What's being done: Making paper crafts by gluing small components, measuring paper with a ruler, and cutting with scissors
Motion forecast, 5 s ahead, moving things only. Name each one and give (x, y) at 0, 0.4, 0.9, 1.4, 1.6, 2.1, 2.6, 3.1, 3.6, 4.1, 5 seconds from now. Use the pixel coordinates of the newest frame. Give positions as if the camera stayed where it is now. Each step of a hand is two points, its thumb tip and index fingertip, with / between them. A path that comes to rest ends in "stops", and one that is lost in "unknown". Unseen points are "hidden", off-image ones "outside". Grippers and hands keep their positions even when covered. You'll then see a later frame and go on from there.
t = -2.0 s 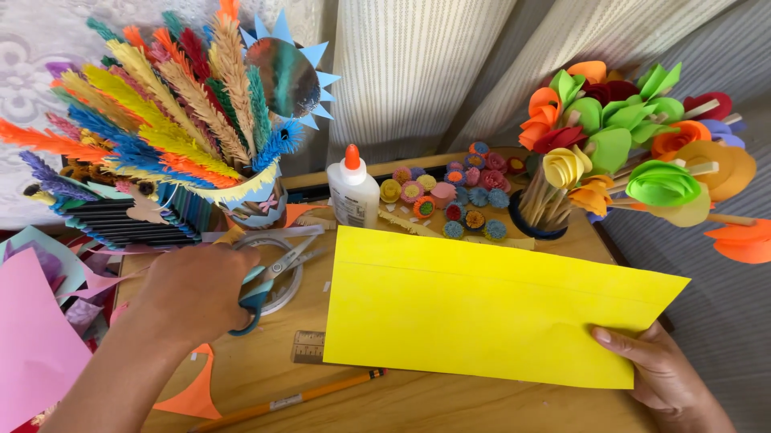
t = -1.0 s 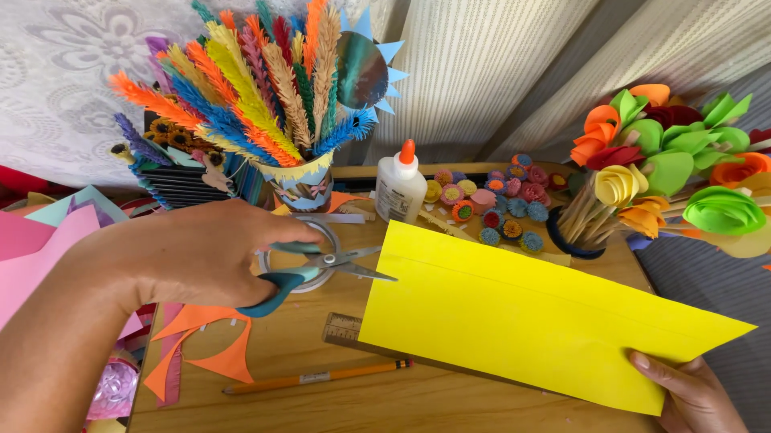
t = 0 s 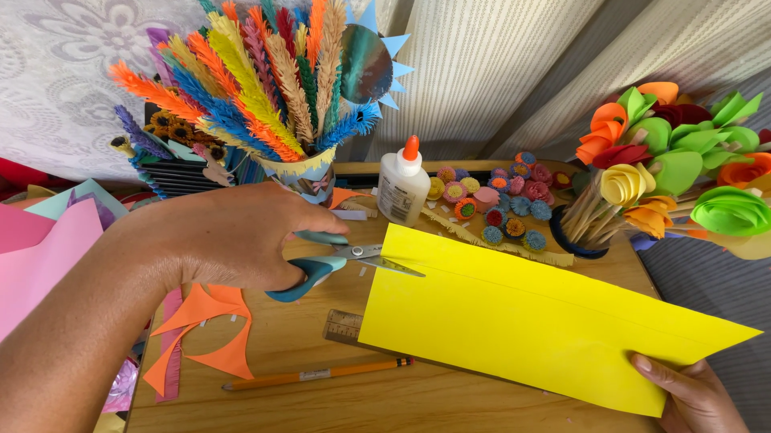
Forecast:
teal-handled scissors: (343, 255) (344, 255) (343, 257) (341, 259) (341, 259) (340, 261) (345, 262) (369, 271) (367, 273) (366, 273) (385, 289)
yellow paper sheet: (535, 320) (534, 321) (534, 322) (532, 323) (531, 323) (530, 324) (529, 323) (530, 328) (530, 328) (530, 329) (531, 335)
left hand: (295, 275)/(353, 245) (295, 274)/(352, 243) (296, 274)/(346, 242) (284, 268)/(339, 249) (278, 266)/(328, 267) (269, 264)/(284, 277) (291, 276)/(343, 243) (316, 287)/(348, 290) (314, 281)/(352, 293) (307, 274)/(339, 293) (346, 292)/(389, 280)
right hand: (638, 360)/(635, 321) (637, 362)/(634, 323) (635, 360)/(634, 321) (635, 363)/(632, 324) (635, 364)/(633, 324) (634, 363)/(631, 324) (633, 364)/(631, 325) (631, 366)/(630, 326) (630, 367)/(630, 329) (631, 368)/(628, 328) (629, 371)/(625, 335)

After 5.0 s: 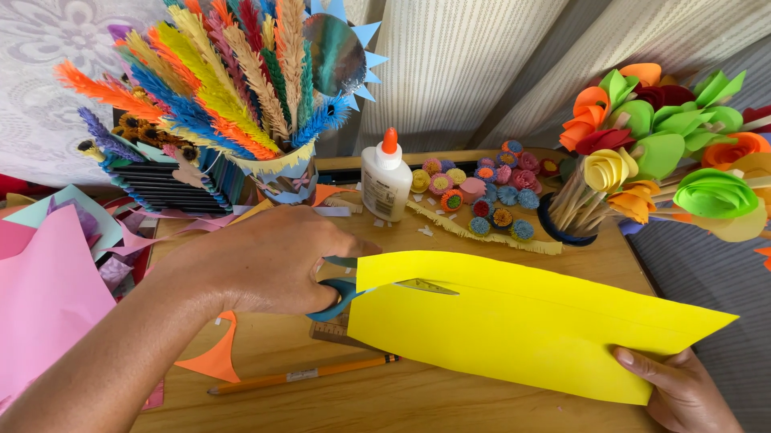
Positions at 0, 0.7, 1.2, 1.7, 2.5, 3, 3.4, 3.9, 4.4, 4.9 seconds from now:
teal-handled scissors: (367, 286) (368, 286) (391, 295) (403, 287) (398, 288) (419, 289) (423, 289) (358, 247) (354, 241) (353, 241)
yellow paper sheet: (523, 325) (520, 326) (521, 329) (522, 328) (520, 329) (520, 325) (520, 322) (468, 258) (464, 256) (465, 263)
left hand: (326, 292)/(372, 278) (319, 284)/(337, 293) (369, 295)/(383, 285) (352, 288)/(361, 289) (351, 285)/(343, 287) (370, 303)/(370, 293) (373, 303)/(382, 280) (300, 278)/(347, 228) (295, 264)/(315, 245) (293, 259)/(357, 213)
right hand: (620, 357)/(616, 321) (619, 358)/(614, 321) (619, 360)/(613, 319) (620, 361)/(614, 323) (618, 361)/(613, 323) (616, 361)/(611, 322) (607, 355)/(606, 317) (563, 272)/(561, 236) (549, 275)/(548, 257) (553, 283)/(548, 267)

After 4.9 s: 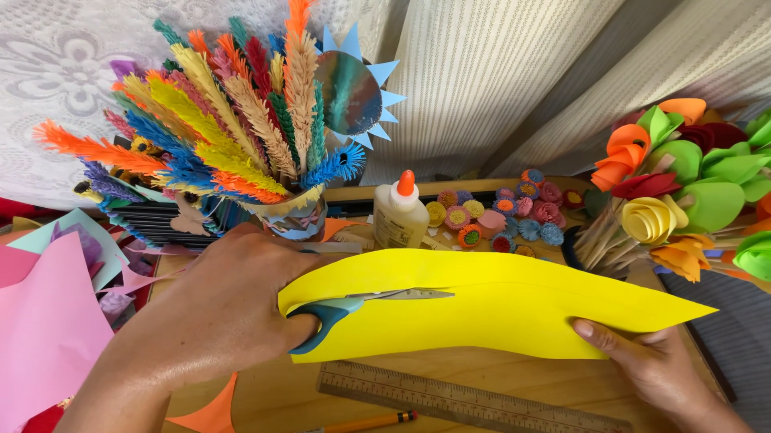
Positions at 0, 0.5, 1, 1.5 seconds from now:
teal-handled scissors: (365, 297) (364, 298) (373, 294) (386, 335)
yellow paper sheet: (482, 303) (480, 306) (485, 317) (472, 340)
left hand: (299, 320)/(369, 265) (300, 314)/(374, 254) (316, 333)/(379, 225) (337, 384)/(403, 279)
right hand: (580, 330)/(573, 311) (580, 332)/(572, 312) (585, 329)/(578, 290) (570, 331)/(559, 291)

